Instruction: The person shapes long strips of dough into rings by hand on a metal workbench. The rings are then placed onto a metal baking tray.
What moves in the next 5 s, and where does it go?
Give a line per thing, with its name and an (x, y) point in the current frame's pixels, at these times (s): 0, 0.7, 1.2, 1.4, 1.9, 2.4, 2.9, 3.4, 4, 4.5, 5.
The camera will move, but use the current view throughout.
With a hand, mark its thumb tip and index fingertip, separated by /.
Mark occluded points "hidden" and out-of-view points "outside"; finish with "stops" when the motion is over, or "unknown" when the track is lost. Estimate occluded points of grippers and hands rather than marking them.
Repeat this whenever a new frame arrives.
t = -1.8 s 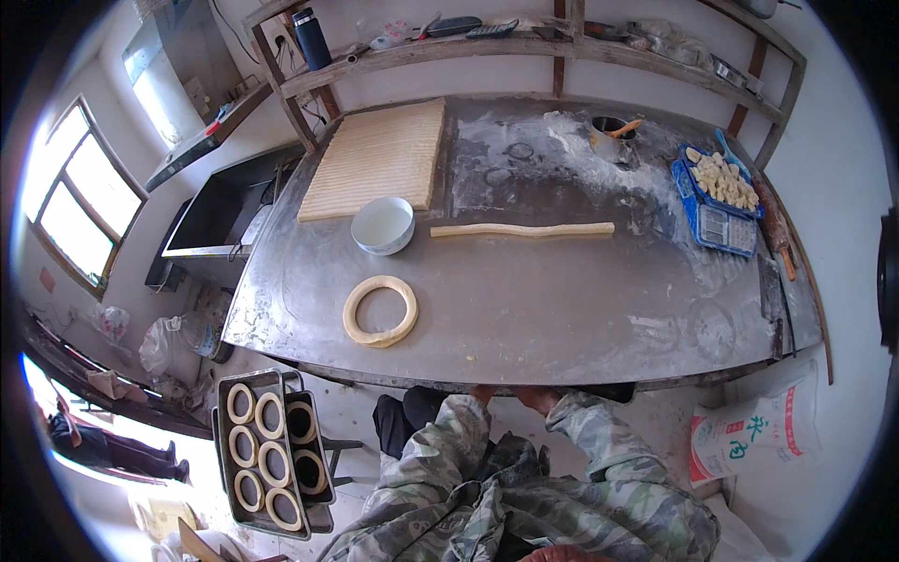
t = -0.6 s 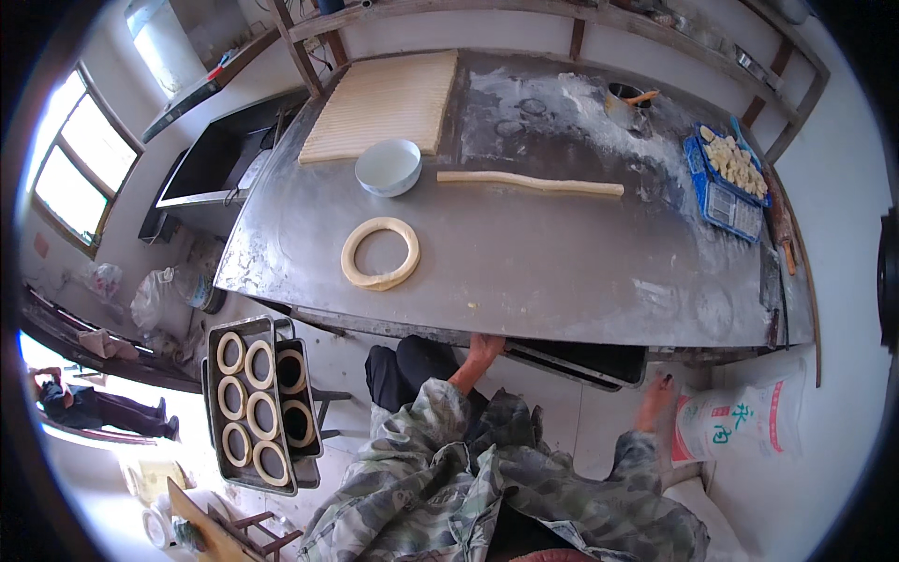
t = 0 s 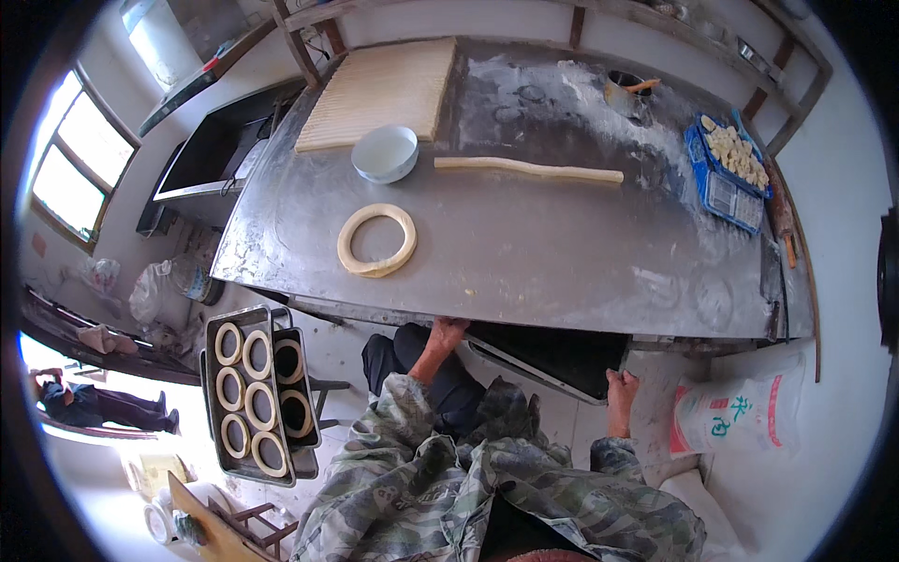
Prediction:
empty dark metal baking tray: (545, 351) (542, 356) (537, 359) (535, 363) (491, 368) (378, 368) (305, 403) (248, 401) (256, 386) (244, 387) (244, 387)
left hand: (469, 319)/(471, 305) (459, 338)/(462, 328) (446, 352)/(441, 353) (439, 355)/(440, 356) (392, 399)/(397, 396) (313, 453)/(319, 452) (294, 515)/(294, 504) (277, 493)/(277, 490) (298, 452)/(298, 450) (306, 296)/(304, 293) (354, 237)/(344, 237)
right hand: (608, 370)/(617, 381) (610, 385)/(621, 400) (614, 395)/(618, 402) (611, 407)/(617, 420) (585, 415)/(595, 428) (481, 393)/(486, 402) (389, 412)/(399, 412) (271, 372)/(286, 366) (385, 366)/(382, 360) (418, 238)/(427, 224) (407, 214)/(409, 209)

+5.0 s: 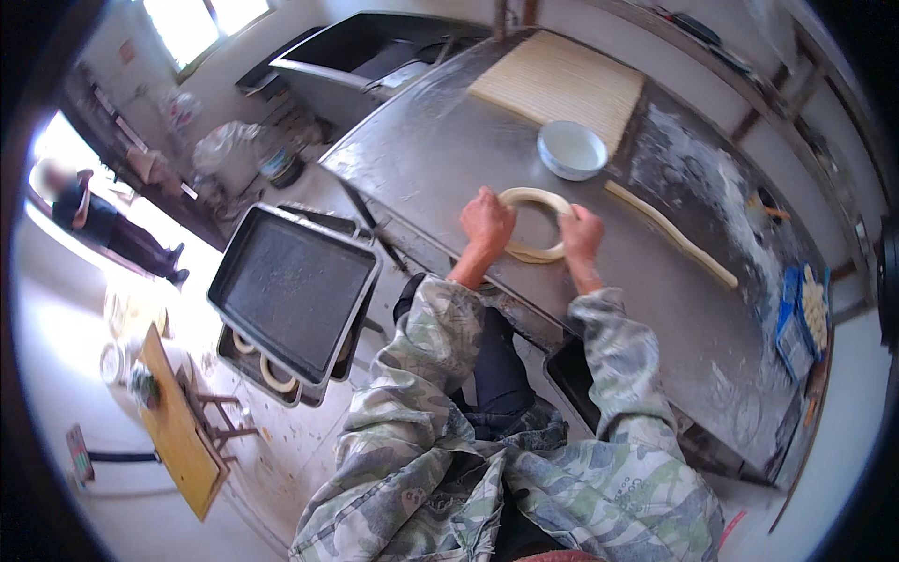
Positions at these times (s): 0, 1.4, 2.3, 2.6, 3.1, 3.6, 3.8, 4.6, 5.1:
empty dark metal baking tray: (573, 382) (573, 382) (573, 382) (573, 382) (605, 394) (605, 396) (613, 393) stops
dough ring: (534, 225) (342, 282) stops
long dough strip: (674, 233) (674, 233) (674, 233) (674, 233) (674, 233) (674, 233) (674, 233) (671, 235) (613, 267)
left hand: (507, 207)/(494, 201) (367, 279)/(357, 264) (357, 297)/(351, 295) (350, 291)/(344, 278) (550, 344)/(548, 329) (570, 358)/(569, 349) (567, 371)/(572, 363) (619, 215)/(621, 212) (545, 248)/(547, 243)
right hand: (564, 215)/(567, 211) (445, 312)/(444, 310) (470, 334)/(465, 329) (520, 347)/(515, 340) (646, 423)/(655, 425) (645, 423)/(647, 427) (625, 429)/(625, 415) (710, 271)/(710, 266) (666, 309)/(670, 302)

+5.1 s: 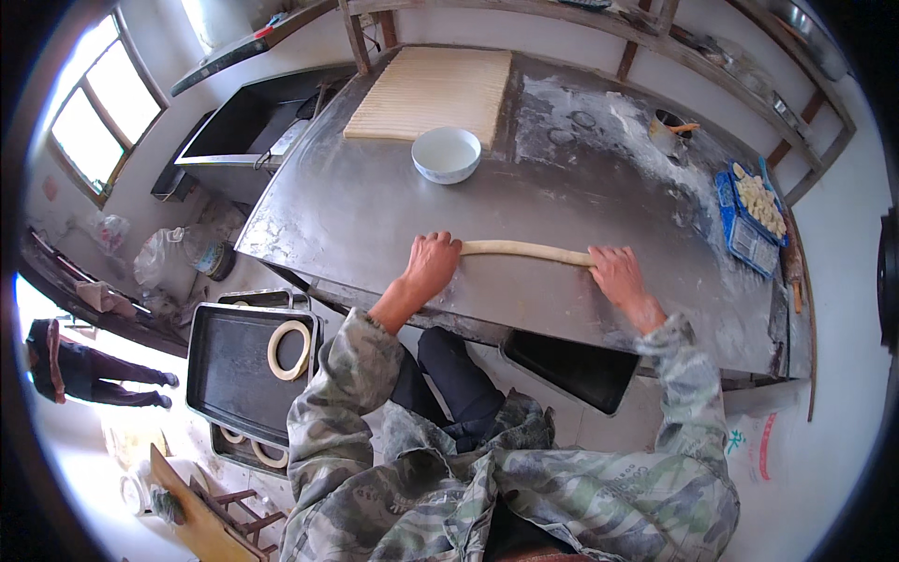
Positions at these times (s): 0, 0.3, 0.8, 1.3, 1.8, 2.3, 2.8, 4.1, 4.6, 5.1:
long dough strip: (523, 249) (521, 231) (530, 224) (530, 229) stops
left hand: (451, 257)/(452, 251) (449, 242)/(443, 237) (490, 283)/(502, 270) (508, 288)/(512, 279) (511, 293)/(515, 282) (509, 289)/(515, 281) (510, 285)/(517, 268) (515, 282)/(512, 282) (522, 284)/(523, 278) (523, 283)/(519, 282)
right hand: (594, 267)/(596, 258) (588, 251)/(595, 246) (573, 279)/(561, 264) (550, 299)/(549, 287) (536, 294)/(532, 279) (536, 292)/(538, 280) (534, 286)/(533, 281) (532, 280)/(520, 275) (534, 287)/(535, 286) (526, 282)/(528, 273)

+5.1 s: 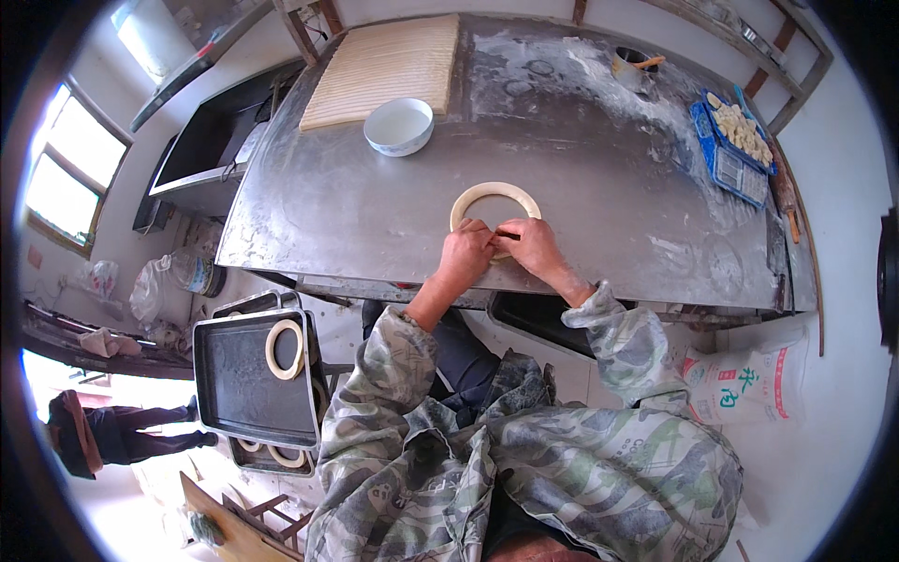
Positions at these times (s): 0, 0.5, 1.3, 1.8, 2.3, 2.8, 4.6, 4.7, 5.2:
long dough strip: (496, 188) (493, 189) (495, 189) (493, 188) (492, 190) (485, 180) (477, 273) stops
left hand: (494, 243)/(490, 242) (498, 246)/(497, 239) (492, 251)/(492, 248) (484, 255)/(489, 247) (461, 219)/(448, 211) (441, 206)/(441, 190) (464, 217)/(459, 213) stops
right hand: (496, 241)/(498, 232) (508, 235)/(504, 225) (506, 248)/(507, 243) (497, 253)/(502, 252) (519, 199)/(528, 187) (535, 177)/(527, 161) (475, 207)/(465, 196) (476, 208)/(466, 196) (480, 223)/(475, 194)

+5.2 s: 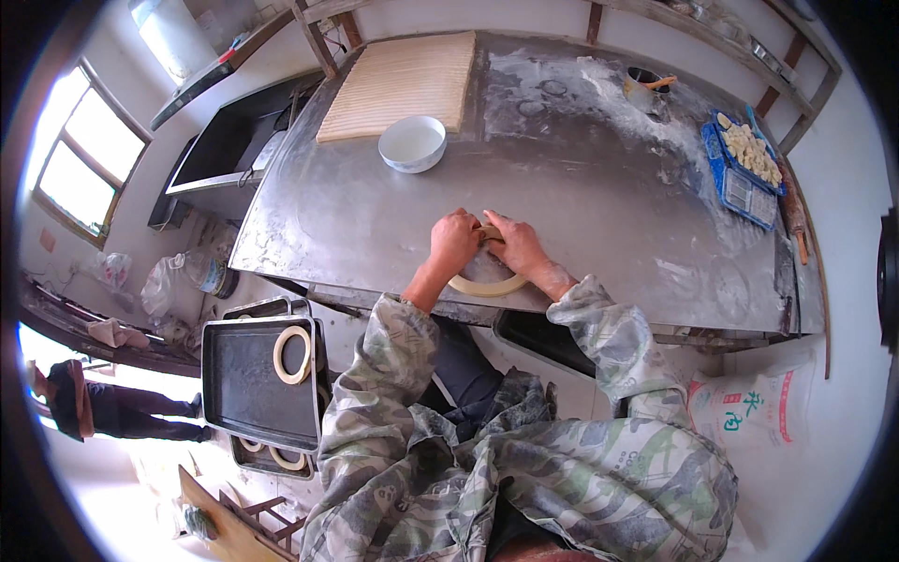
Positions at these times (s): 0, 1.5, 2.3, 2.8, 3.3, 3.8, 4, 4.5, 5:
long dough strip: (487, 288) (488, 289) (488, 288) (485, 289) (486, 289) (489, 288) (489, 289) (493, 289) (464, 195)
left hand: (478, 232)/(477, 230) (477, 236)/(477, 229) (482, 235)/(480, 230) (475, 236)/(472, 234) (470, 237)/(471, 233) (482, 236)/(483, 232) (482, 233)/(482, 231) (470, 244)/(461, 233) (432, 224)/(426, 208)
right hand: (491, 240)/(487, 212) (492, 238)/(476, 213) (498, 246)/(484, 218) (488, 259)/(481, 227) (481, 248)/(479, 233) (502, 242)/(499, 223) (503, 242)/(499, 221) (512, 243)/(513, 223) (510, 212)/(501, 189)

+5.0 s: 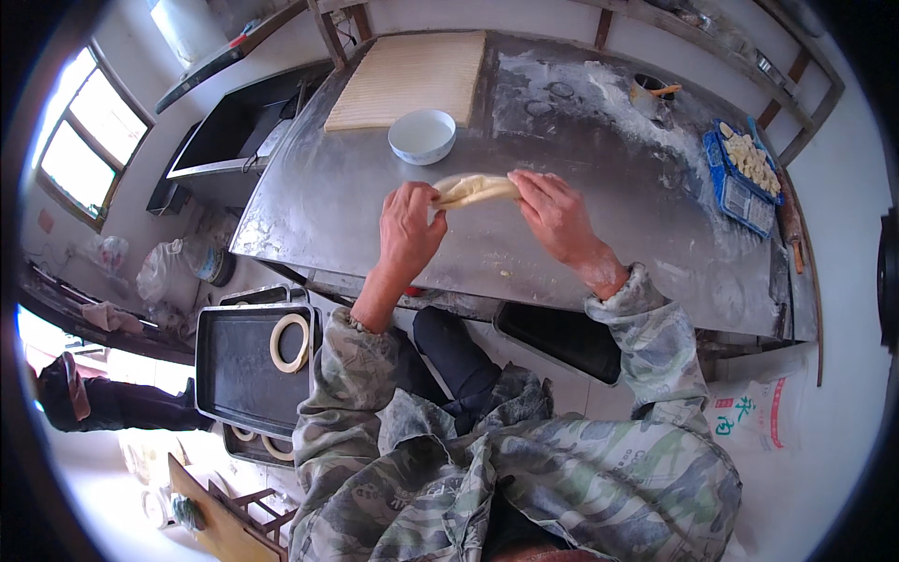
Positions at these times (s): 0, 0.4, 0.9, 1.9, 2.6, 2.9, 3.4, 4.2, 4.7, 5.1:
long dough strip: (475, 187) (474, 208) (475, 208) (476, 207) (474, 208) (476, 207) (470, 213) (304, 345) (289, 402) (289, 399)
left hand: (441, 214)/(436, 198) (466, 271)/(469, 259) (467, 272)/(472, 265) (476, 275)/(480, 266) (456, 281)/(463, 265) (439, 250)/(428, 248) (445, 236)/(438, 234) (280, 358)/(277, 345) (314, 407)/(306, 405) (316, 399)/(311, 401)
right hand: (520, 205)/(512, 183) (486, 268)/(484, 254) (477, 265)/(472, 251) (491, 265)/(483, 249) (482, 272)/(481, 272) (463, 276)/(465, 272) (510, 224)/(514, 221) (309, 317)/(303, 313) (327, 366)/(329, 366) (352, 355)/(355, 354)

